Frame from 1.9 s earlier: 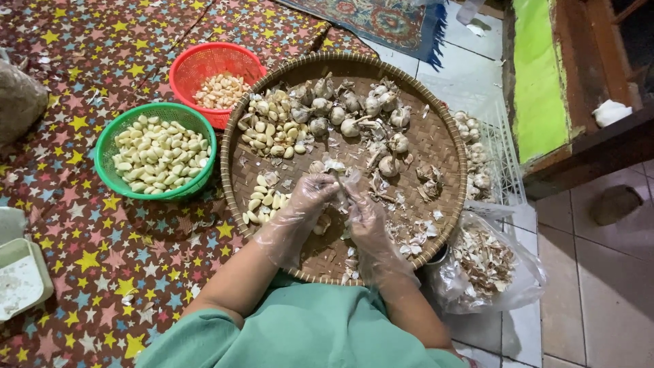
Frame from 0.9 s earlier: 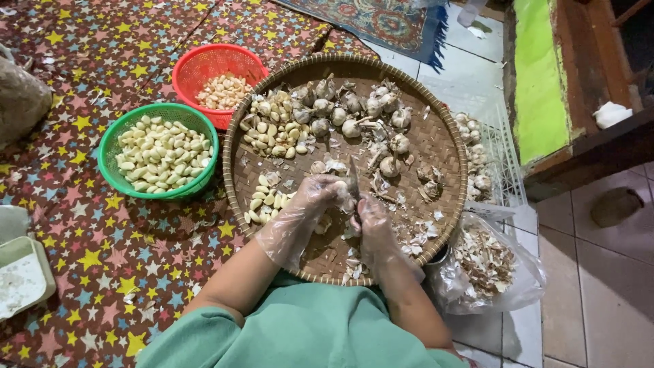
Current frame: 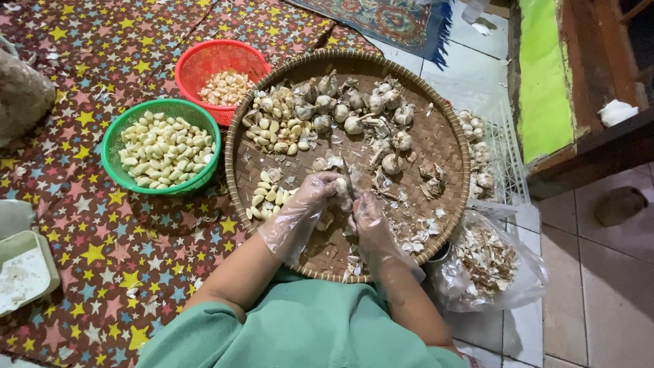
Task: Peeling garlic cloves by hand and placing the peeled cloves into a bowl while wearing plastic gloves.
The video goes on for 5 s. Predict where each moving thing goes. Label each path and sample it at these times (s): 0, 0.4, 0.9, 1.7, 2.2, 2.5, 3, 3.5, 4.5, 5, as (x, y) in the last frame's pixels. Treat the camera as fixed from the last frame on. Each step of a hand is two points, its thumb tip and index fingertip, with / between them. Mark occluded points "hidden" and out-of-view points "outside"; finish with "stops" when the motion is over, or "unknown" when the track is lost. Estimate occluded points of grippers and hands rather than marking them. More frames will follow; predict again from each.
small paring knife: (348, 182) (367, 176) (375, 172) (374, 174) (361, 182) (357, 181) (354, 178) (355, 179) (368, 178) (365, 179)
garlic clove: (340, 185) (326, 171) hidden hidden hidden hidden hidden hidden hidden hidden
garlic clove: hidden hidden (331, 189) (343, 185) (350, 182) (349, 183) (347, 181) (348, 184) (345, 183) (341, 181)
left hand: (341, 181)/(345, 178) (326, 168)/(328, 162) (291, 200)/(292, 196) (331, 190)/(342, 198) (352, 187)/(358, 177) (349, 191)/(360, 175) (351, 192)/(352, 184) (348, 199)/(349, 196) (343, 186)/(348, 181) (342, 183)/(345, 174)
right hand: (358, 207)/(356, 198) (375, 187)/(359, 191) (385, 178)/(365, 188) (381, 181)/(369, 183) (366, 196)/(360, 184) (366, 196)/(358, 186) (363, 200)/(361, 189) (362, 201)/(361, 190) (379, 187)/(365, 194) (371, 193)/(362, 198)

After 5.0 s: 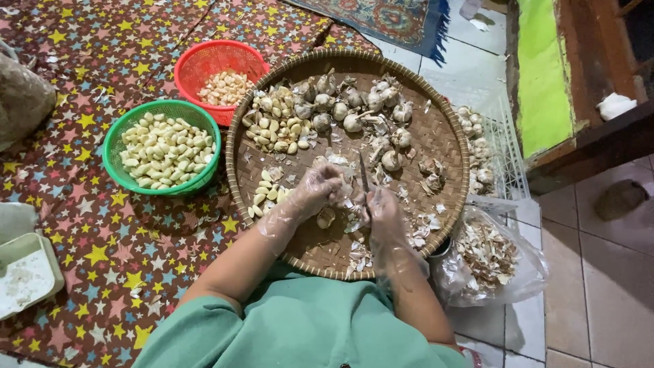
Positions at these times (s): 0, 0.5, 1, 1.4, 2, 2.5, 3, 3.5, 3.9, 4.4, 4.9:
small paring knife: (364, 176) (349, 186) (343, 185) (358, 176) (353, 179) (368, 176) (371, 176) (353, 189) (352, 186) stops
garlic clove: (340, 179) (339, 182) (336, 183) (344, 187) (349, 190) (348, 190) stops
left hand: (341, 180)/(343, 172) (343, 186)/(342, 191) (340, 190)/(339, 191) (344, 185)/(350, 184) (352, 184)/(355, 182) (348, 188)/(359, 171) (343, 187)/(354, 174) (345, 184)/(350, 180) (348, 182)/(350, 184) (346, 179)/(344, 182) (348, 179)/(349, 179)
right hand: (370, 190)/(361, 195) (358, 203)/(354, 182) (356, 202)/(350, 189) (368, 192)/(356, 186) (357, 195)/(353, 186) (369, 189)/(365, 175) (378, 189)/(374, 181) (355, 201)/(349, 180) (354, 197)/(349, 180) (358, 196)/(354, 184) (358, 204)/(355, 187)

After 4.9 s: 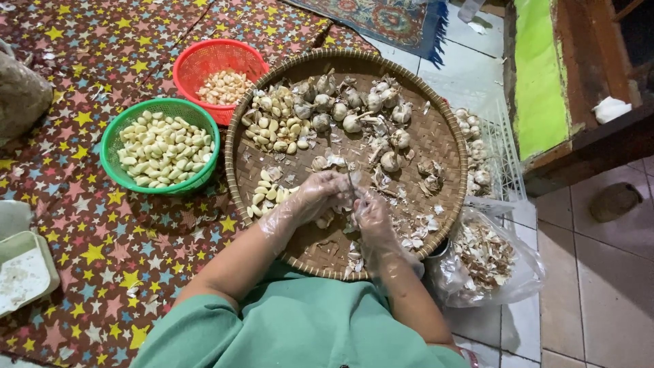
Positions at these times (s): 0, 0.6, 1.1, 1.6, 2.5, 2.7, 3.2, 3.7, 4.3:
small paring knife: (350, 184) (357, 178) (349, 179) (350, 188) (349, 180) (353, 182) (366, 177) (357, 182) (351, 186)
left hand: (347, 181)/(348, 181) (346, 181)/(351, 178) (343, 181)/(346, 177) (345, 184)/(345, 181) (343, 185)/(345, 180) (335, 176)/(348, 174) (352, 193)/(355, 179) (348, 191)/(349, 179) (343, 193)/(346, 180)
right hand: (357, 205)/(354, 189) (361, 197)/(358, 183) (355, 204)/(355, 184) (356, 200)/(355, 185) (361, 198)/(355, 193) (355, 203)/(354, 191) (367, 194)/(364, 179) (360, 198)/(357, 176) (356, 199)/(350, 191)

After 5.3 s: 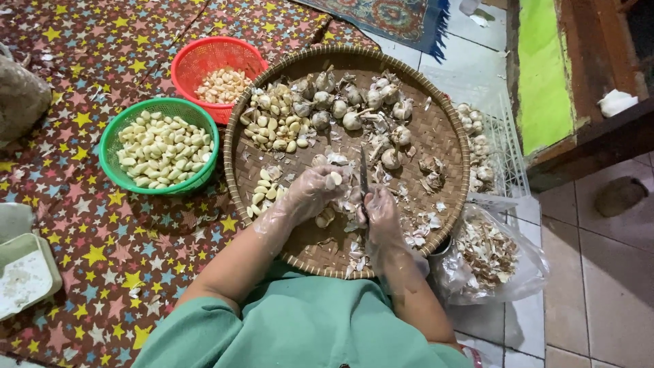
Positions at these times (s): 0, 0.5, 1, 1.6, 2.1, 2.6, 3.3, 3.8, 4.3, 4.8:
small paring knife: (364, 173) (338, 185) (350, 188) (346, 188) (367, 175) (375, 168) (374, 174) (375, 175) (406, 171) (387, 176)
garlic clove: (335, 179) (338, 182) (342, 185) (339, 184) (322, 174) hidden hidden hidden hidden hidden
pinkish garlic piece: (325, 217) (325, 217) (325, 217) (325, 217) (325, 217) (325, 217) (325, 217) (332, 217) (351, 190) (369, 189)
left hand: (340, 177)/(343, 170) (348, 188)/(350, 177) (344, 190)/(351, 179) (344, 192)/(348, 191) (325, 174)/(329, 164) (298, 187)/(296, 185) (321, 165)/(323, 174) (326, 218)/(323, 218) (350, 196)/(349, 194) (367, 197)/(369, 191)
right hand: (372, 194)/(365, 189) (351, 203)/(347, 178) (354, 200)/(348, 182) (355, 200)/(349, 183) (369, 190)/(363, 181) (374, 187)/(376, 184) (369, 195)/(378, 182) (361, 192)/(367, 180) (389, 183)/(391, 178) (369, 185)/(367, 183)

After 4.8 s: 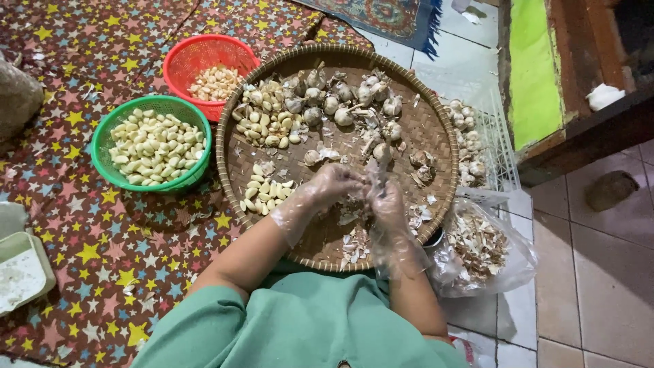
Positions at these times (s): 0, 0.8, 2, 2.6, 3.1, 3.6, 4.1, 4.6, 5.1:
small paring knife: (383, 171) (384, 172) (372, 176) (353, 185) (352, 184) (350, 184) (352, 180) (353, 182) (359, 179)
pinkish garlic piece: (365, 184) (361, 186) (355, 182) (346, 182) (345, 182) (344, 183) (345, 183) (345, 184) (351, 181)
left hand: (363, 192)/(365, 185) (360, 184)/(359, 187) (354, 176)/(358, 175) (352, 177)/(357, 176) (356, 177)/(361, 176) (356, 185)/(357, 186) (359, 184)/(361, 186) (346, 187)/(352, 186) (347, 180)/(355, 178)
right hand: (365, 180)/(363, 178) (358, 187)/(360, 183) (379, 186)/(371, 190) (360, 193)/(362, 179) (363, 196)/(360, 178) (361, 197)/(357, 182) stops

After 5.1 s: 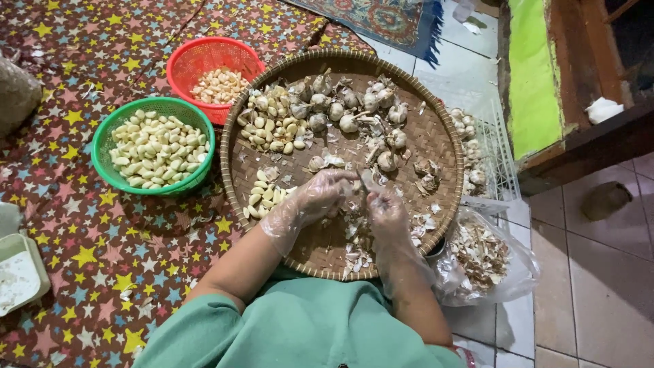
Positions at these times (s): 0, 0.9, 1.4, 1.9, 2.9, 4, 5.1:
left hand: (351, 184)/(359, 182) (352, 185)/(355, 172) (353, 191)/(356, 180) (354, 191)/(354, 186) (349, 184)/(354, 168) (357, 189)/(359, 179) (354, 187)/(358, 181)

